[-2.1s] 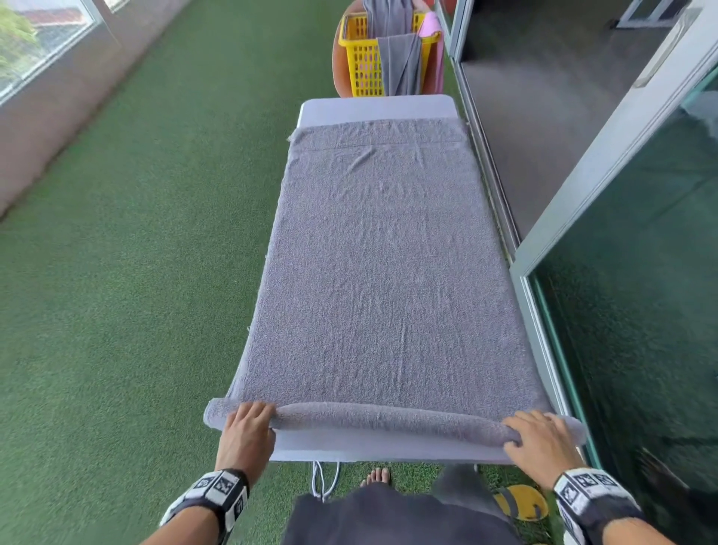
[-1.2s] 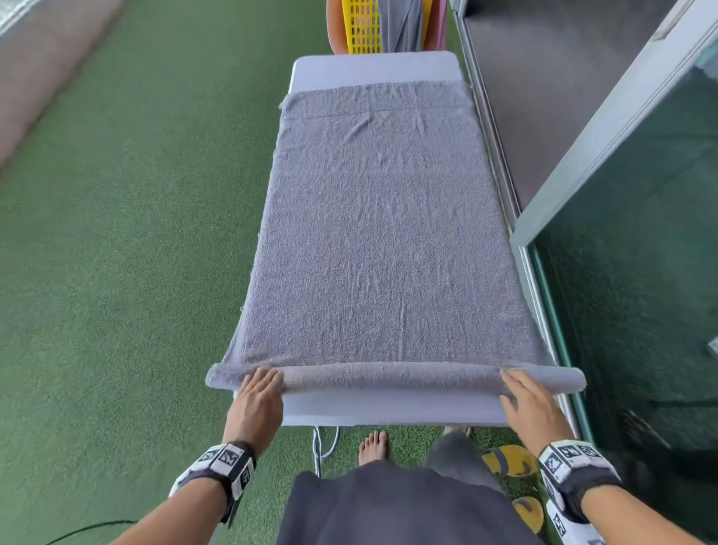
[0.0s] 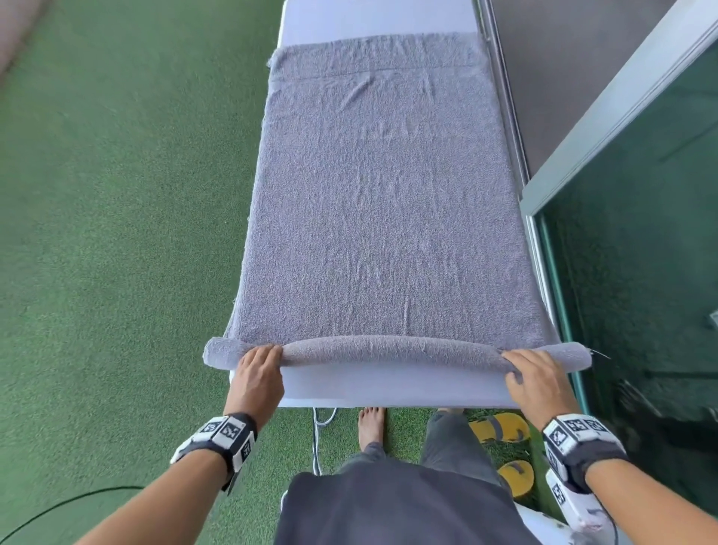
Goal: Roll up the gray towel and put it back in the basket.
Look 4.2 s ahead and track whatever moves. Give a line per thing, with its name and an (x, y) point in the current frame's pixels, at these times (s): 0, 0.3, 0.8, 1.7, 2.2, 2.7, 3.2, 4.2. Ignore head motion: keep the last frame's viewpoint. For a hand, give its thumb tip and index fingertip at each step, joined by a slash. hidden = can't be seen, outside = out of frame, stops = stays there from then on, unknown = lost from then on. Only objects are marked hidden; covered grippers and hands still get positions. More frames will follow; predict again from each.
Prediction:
gray towel: (388, 208) (387, 214) (388, 208) (388, 208) (389, 215) (386, 228) (387, 227) (389, 236)
left hand: (269, 366)/(280, 356) (270, 363)/(280, 367) (265, 383)/(276, 353) (264, 347)/(278, 335) (259, 374)/(277, 348) (259, 358)/(271, 347) (262, 380)/(280, 347) (267, 357)/(279, 355)
right hand: (515, 381)/(507, 361) (516, 370)/(506, 356) (512, 385)/(506, 356) (508, 360)/(500, 345) (506, 368)/(494, 348) (512, 361)/(501, 354) (507, 387)/(496, 359) (512, 370)/(502, 358)

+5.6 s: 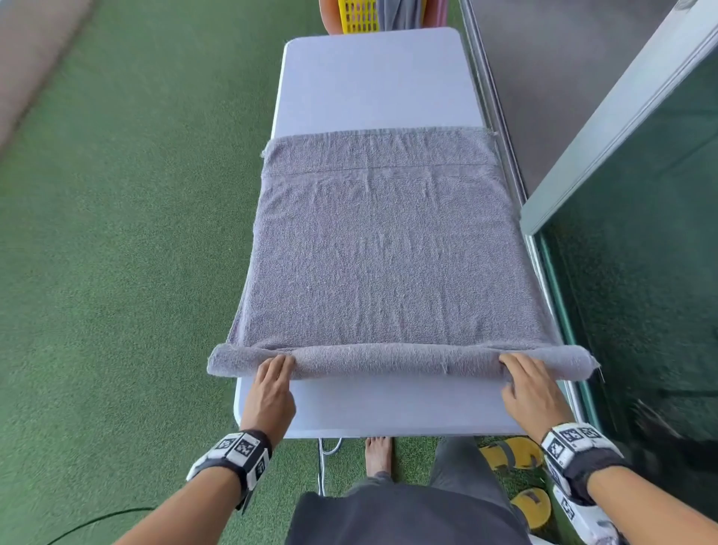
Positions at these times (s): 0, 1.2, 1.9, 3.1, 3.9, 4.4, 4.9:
gray towel: (390, 258) (389, 280) (392, 296) (391, 290) (393, 321) (394, 333) (395, 338)
left hand: (272, 403)/(288, 369) (287, 374)/(291, 368) (289, 413)/(291, 387) (298, 358)/(287, 328) (294, 366)/(292, 351) (287, 363)/(293, 343) (290, 341)/(287, 329)
right hand: (516, 396)/(504, 369) (522, 382)/(509, 368) (509, 437)/(502, 402) (495, 346)/(499, 319) (504, 373)/(498, 343) (501, 365)/(493, 337) (501, 346)/(496, 320)

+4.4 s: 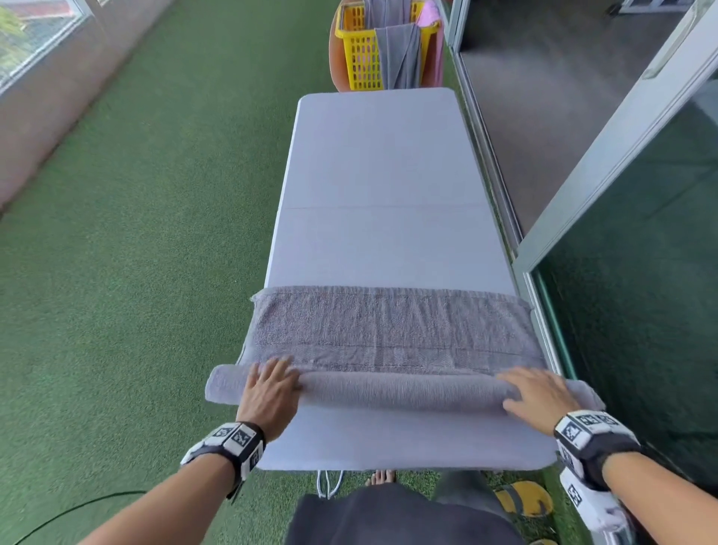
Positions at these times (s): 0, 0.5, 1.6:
left hand: (293, 390)/(300, 370) (298, 367)/(294, 356) (291, 372)/(288, 340)
right hand: (502, 396)/(494, 368) (502, 377)/(496, 351) (495, 373)/(501, 338)

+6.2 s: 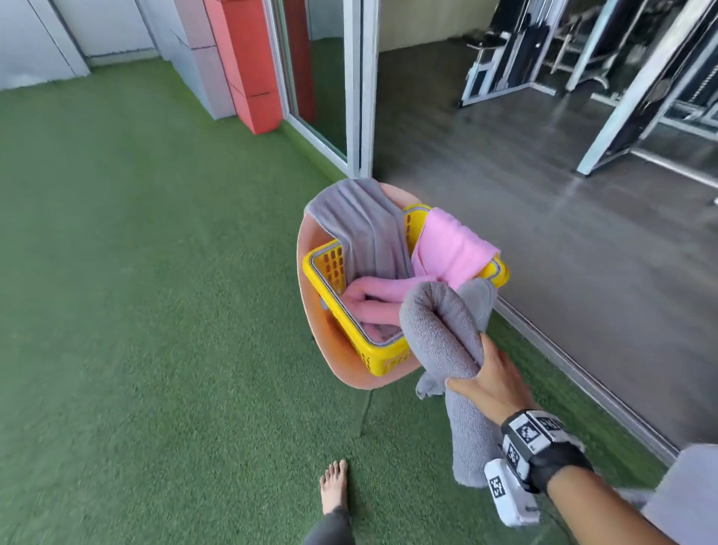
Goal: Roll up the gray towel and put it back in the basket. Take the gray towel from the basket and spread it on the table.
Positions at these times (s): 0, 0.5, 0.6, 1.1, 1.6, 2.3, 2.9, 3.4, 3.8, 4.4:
gray towel: hidden (376, 303) (364, 305) (362, 317) stops
gray towel: (478, 301) (478, 301) (478, 301) (478, 301) (463, 306) (469, 300) (478, 301) (641, 227) (708, 339) (674, 423)

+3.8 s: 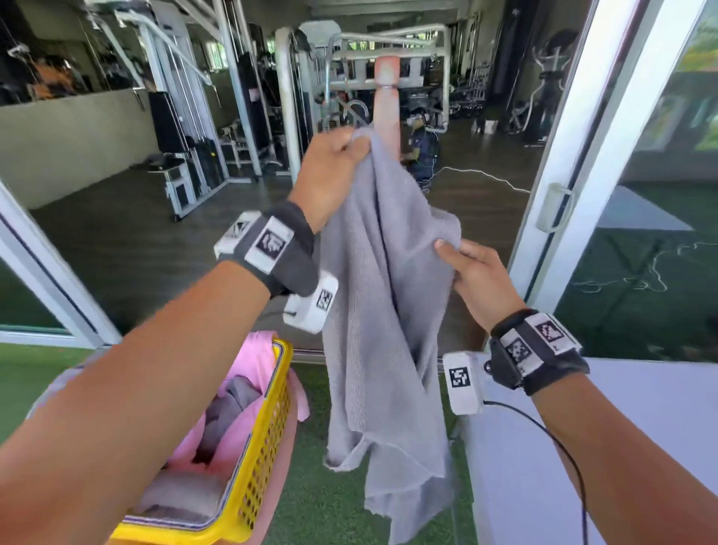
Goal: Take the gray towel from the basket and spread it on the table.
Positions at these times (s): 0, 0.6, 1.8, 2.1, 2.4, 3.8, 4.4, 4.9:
gray towel: (387, 331) (408, 394) (347, 381) (386, 387) (396, 379) (364, 374) (367, 365) (370, 381)
left hand: (365, 141)/(352, 167) (371, 236)/(387, 242) (319, 231)/(330, 237) (325, 228)/(334, 242) (359, 232)/(372, 239) (358, 254)/(352, 272) (351, 221)/(349, 247) (373, 253)/(375, 266)
right hand: (433, 241)/(423, 251) (358, 251)/(372, 253) (365, 248)/(368, 266) (365, 266)/(367, 281) (375, 237)/(374, 250) (372, 240)/(371, 254) (371, 263)/(396, 279) (382, 235)/(387, 252)

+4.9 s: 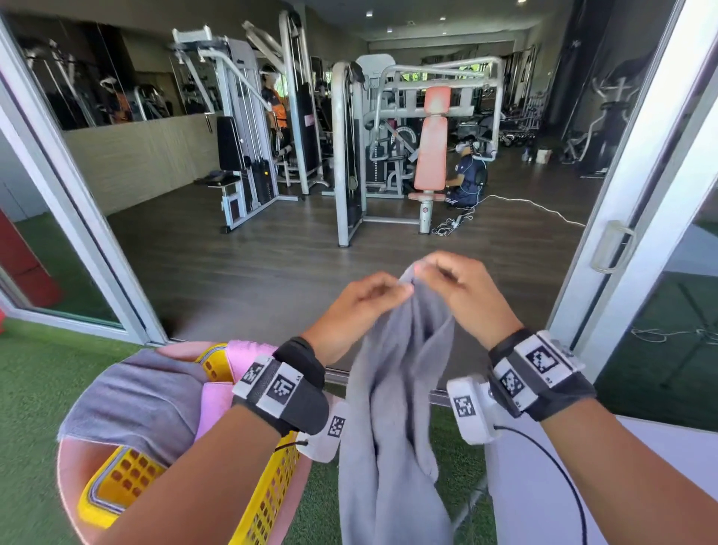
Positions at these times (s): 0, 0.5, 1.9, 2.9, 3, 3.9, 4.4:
gray towel: (393, 416) (403, 422) outside outside outside (398, 324) (386, 322)
left hand: (405, 286)/(406, 299) (394, 259)/(386, 286) outside unknown
right hand: (416, 268)/(420, 286) (427, 252)/(416, 253) outside outside (355, 528)/(353, 527) (374, 175)/(393, 191) (406, 216)/(413, 241)

